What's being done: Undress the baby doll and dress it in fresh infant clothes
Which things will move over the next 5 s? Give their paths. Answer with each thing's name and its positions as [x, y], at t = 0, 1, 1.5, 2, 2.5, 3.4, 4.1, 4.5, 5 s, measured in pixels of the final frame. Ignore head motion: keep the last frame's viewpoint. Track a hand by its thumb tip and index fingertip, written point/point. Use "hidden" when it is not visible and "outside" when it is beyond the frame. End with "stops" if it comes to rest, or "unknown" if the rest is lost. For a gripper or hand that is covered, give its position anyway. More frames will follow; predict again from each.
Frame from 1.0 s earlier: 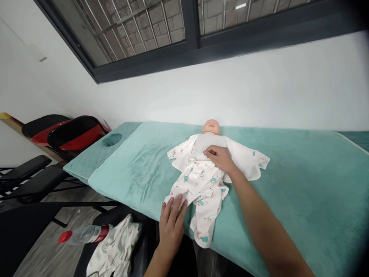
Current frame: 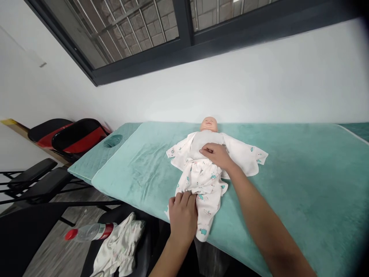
white printed baby pants: [201, 189] [201, 187] [200, 182] [201, 181] [202, 189] [206, 188] [201, 183] [204, 180] [202, 177]
left hand: [194, 199]/[197, 196] [196, 144]/[195, 146] [188, 155]/[187, 155] [191, 149]/[191, 151] [189, 164]/[190, 161] [193, 157]/[191, 154] [190, 144]/[192, 145] [191, 141]/[192, 143] [191, 156]/[195, 150]
right hand: [201, 151]/[204, 156] [209, 143]/[208, 145] [208, 147]/[213, 149] [214, 141]/[215, 143] [219, 153]/[223, 161] [223, 154]/[227, 153] [217, 151]/[220, 152] [218, 138]/[221, 142] [218, 148]/[218, 149]

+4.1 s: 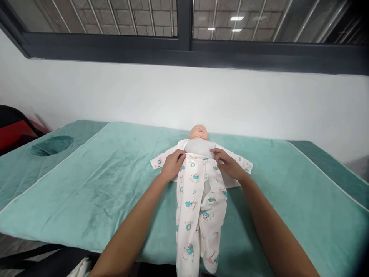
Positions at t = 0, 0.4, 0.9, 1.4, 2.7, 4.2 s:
white printed baby pants: [201, 202] [201, 197] [200, 194] [200, 193] [201, 192] [194, 192]
left hand: [185, 156]/[186, 156] [184, 151]/[184, 154] [185, 170]/[189, 163] [183, 167]/[187, 158] [184, 158]/[185, 154] [177, 150]/[178, 149]
right hand: [216, 164]/[219, 165] [213, 149]/[216, 154] [214, 160]/[214, 161] [216, 159]/[212, 154] [210, 161]/[213, 156] [214, 150]/[213, 150]

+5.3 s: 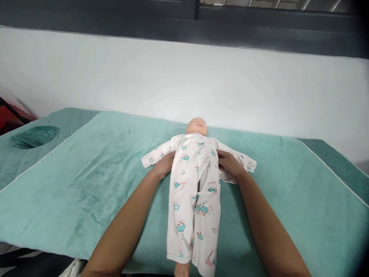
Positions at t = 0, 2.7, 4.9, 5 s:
left hand: [186, 160]/[189, 159] [188, 153]/[188, 147] unknown
right hand: [214, 162]/[209, 159] [210, 163]/[205, 162] [207, 167]/[203, 164] [207, 168]/[203, 165]

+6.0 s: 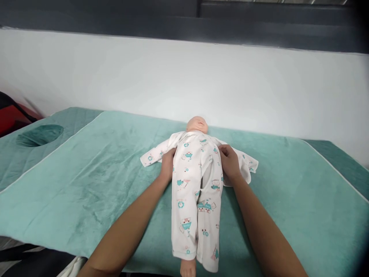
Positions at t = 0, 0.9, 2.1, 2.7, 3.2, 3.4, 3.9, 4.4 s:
white printed baby pants: [198, 191] [196, 192] [203, 182] [203, 192] [205, 197] [206, 197] [208, 211] [203, 214]
left hand: [183, 151]/[183, 152] [176, 146]/[182, 140] [188, 178]/[192, 174] [183, 196]/[188, 195] [193, 264]/[194, 242] [203, 270]/[206, 254] outside outside

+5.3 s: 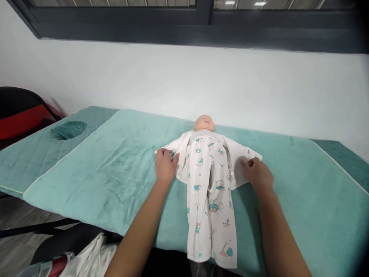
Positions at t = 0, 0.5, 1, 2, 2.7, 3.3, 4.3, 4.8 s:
left hand: [177, 155]/[173, 153] [173, 157]/[172, 160] [173, 159]/[168, 164] [195, 184]/[200, 175] [191, 149]/[195, 149] [207, 132]/[208, 133] [211, 132]/[209, 132] [211, 132]/[209, 133]
right hand: [243, 162]/[249, 165] [244, 151]/[240, 153] [243, 148]/[237, 154] [221, 186]/[230, 182] [226, 163]/[233, 173] [215, 131]/[214, 136] [213, 133]/[211, 134] [212, 135]/[212, 135]

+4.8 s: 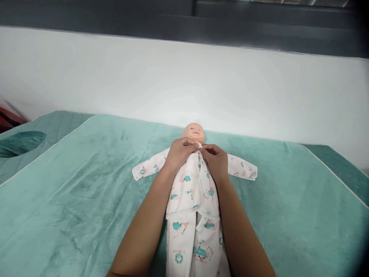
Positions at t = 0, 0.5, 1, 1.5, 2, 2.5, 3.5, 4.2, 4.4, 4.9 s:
left hand: [200, 146]/[197, 146] [199, 144]/[197, 147] [198, 144]/[197, 142] [191, 149]/[200, 146] [190, 151]/[199, 147] [189, 151]/[196, 150] [197, 161]/[195, 165] [197, 158]/[197, 159] stops
right hand: [202, 149]/[201, 149] [198, 150]/[194, 151] [200, 146]/[198, 144] [200, 155]/[201, 156] [199, 170]/[204, 171] [200, 168]/[203, 169] [204, 160]/[205, 168] [201, 157]/[201, 163] stops

